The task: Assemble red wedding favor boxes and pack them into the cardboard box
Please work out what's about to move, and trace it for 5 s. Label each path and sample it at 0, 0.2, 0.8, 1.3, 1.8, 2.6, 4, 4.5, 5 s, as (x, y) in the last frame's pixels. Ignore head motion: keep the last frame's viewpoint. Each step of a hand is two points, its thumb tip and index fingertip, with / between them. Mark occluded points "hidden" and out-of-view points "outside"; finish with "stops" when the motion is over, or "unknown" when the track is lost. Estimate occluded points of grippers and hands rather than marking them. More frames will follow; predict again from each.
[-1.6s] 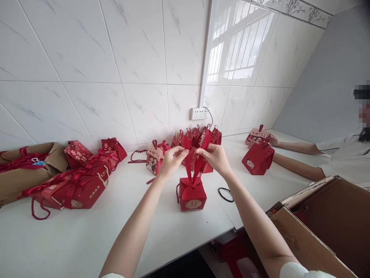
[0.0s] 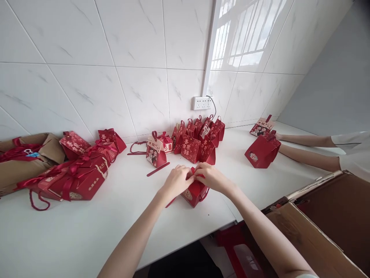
red satin ribbon: (193, 174) (195, 174) (199, 174) (195, 175) (195, 176) (195, 175) (198, 177) stops
left hand: (192, 173)/(192, 176) (196, 177)/(194, 180) (192, 177)/(194, 182) (193, 179)/(190, 181) (191, 178)/(191, 181) (192, 176)/(192, 178) (195, 180)/(196, 182) stops
right hand: (195, 175)/(195, 180) (198, 175)/(197, 180) (202, 179)/(202, 183) (200, 178)/(199, 184) (200, 180)/(200, 182) (197, 179)/(197, 179) (201, 179)/(200, 182) (201, 180)/(200, 182) (203, 176)/(199, 181)

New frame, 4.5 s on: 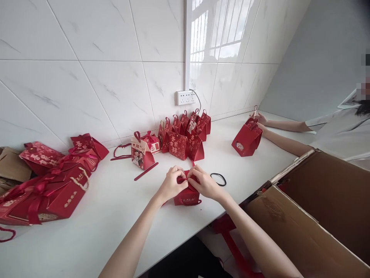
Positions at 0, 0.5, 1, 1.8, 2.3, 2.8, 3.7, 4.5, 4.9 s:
red satin ribbon: (186, 177) (188, 176) (187, 176) (186, 177) (185, 176) (185, 174) (196, 181) (190, 175) (188, 164)
left hand: (184, 180)/(185, 182) (184, 179)/(185, 181) (183, 179)/(183, 182) (183, 179)/(183, 181) (181, 179)/(181, 180) (181, 173)/(180, 175) (178, 172)/(179, 173) (167, 136)/(169, 140) (169, 155)/(175, 141)
right hand: (190, 178)/(189, 181) (191, 174)/(188, 180) (191, 180)/(191, 182) (192, 181)/(191, 181) (193, 180)/(192, 182) (188, 178)/(191, 180) (212, 177)/(214, 178) (215, 170)/(212, 170) (207, 164)/(204, 156)

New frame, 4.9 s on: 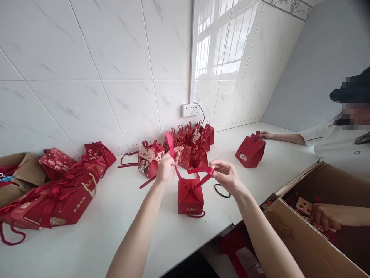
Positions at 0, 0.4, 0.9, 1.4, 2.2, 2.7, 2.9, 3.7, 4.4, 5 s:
red satin ribbon: (194, 172) (189, 167) (189, 156) (191, 150) (189, 155) (192, 158) (190, 157) (186, 161) (188, 163) (191, 163)
left hand: (176, 164)/(182, 151) (174, 148)/(183, 150) (185, 152)/(188, 157) (186, 154)/(189, 159) (188, 154)/(188, 164) (191, 157)/(190, 161) (189, 156)/(188, 159) (185, 155)/(185, 160) (188, 162)/(190, 166) (189, 163)/(194, 162)
right hand: (212, 173)/(209, 166) (206, 168)/(205, 165) (202, 162)/(204, 159) (203, 156)/(204, 155) (192, 157)/(195, 161) (195, 151)/(196, 156) (192, 145)/(194, 151) (190, 167)/(186, 167) (191, 163)/(192, 159) (196, 164)/(197, 165)

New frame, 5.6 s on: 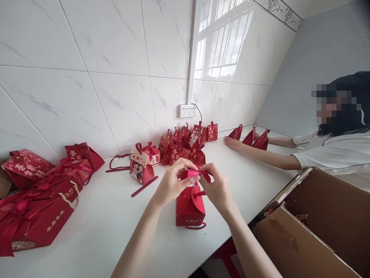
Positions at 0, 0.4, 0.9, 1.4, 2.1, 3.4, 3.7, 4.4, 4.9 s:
red satin ribbon: (195, 175) (195, 167) (196, 174) (191, 185) (191, 192) stops
left hand: (200, 176)/(197, 173) (193, 168)/(191, 170) (181, 169)/(178, 169) (161, 181)/(158, 184) (152, 191)/(150, 195) (140, 200)/(138, 203) (139, 195)/(137, 197) (141, 185)/(143, 184) (132, 191)/(140, 198)
right hand: (200, 174)/(199, 174) (200, 172)/(195, 163) (228, 179)/(220, 170) (234, 182)/(229, 183) (236, 187)/(239, 183) (241, 195)/(246, 191) (242, 190)/(246, 189) (240, 184)/(242, 189) (242, 195)/(243, 198)

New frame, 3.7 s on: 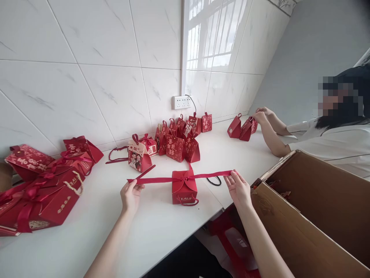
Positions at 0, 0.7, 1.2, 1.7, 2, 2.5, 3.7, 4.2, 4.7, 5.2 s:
red satin ribbon: (184, 178) (185, 178) (185, 179) (184, 178) (186, 156) (185, 158) (186, 183) stops
left hand: (137, 181)/(136, 183) (139, 173)/(140, 172) (131, 178)/(139, 185) (145, 157)/(146, 165) (184, 138)/(180, 145) (187, 135)/(180, 146) (178, 187)/(169, 193) (174, 184)/(164, 190) stops
right hand: (230, 172)/(234, 171) (228, 166)/(230, 171) (230, 176)/(231, 179) (225, 160)/(225, 163) (192, 135)/(195, 138) (191, 132)/(191, 136) (190, 182)/(198, 189) (196, 180)/(203, 189) (196, 181)/(202, 189) (196, 184)/(201, 189)

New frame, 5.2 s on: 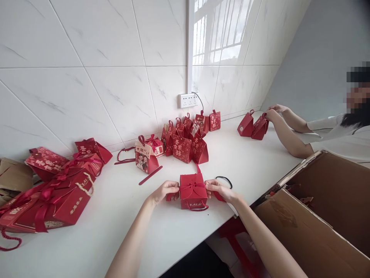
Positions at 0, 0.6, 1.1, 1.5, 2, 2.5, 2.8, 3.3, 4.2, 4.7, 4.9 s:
left hand: (180, 189)/(173, 193) (183, 188)/(173, 190) (181, 187)/(173, 191) (182, 187)/(175, 193) (183, 188)/(177, 196) (183, 186)/(176, 192) (183, 188)/(181, 183) (183, 186)/(181, 189) (195, 170)/(193, 173) (191, 180)/(192, 183) (193, 186)/(193, 189)
right hand: (205, 187)/(210, 192) (206, 186)/(211, 194) (206, 186)/(211, 197) (205, 188)/(208, 196) (199, 186)/(202, 190) (195, 180)/(198, 187) (192, 179)/(195, 183) (192, 181)/(195, 178) (193, 182)/(192, 184) stops

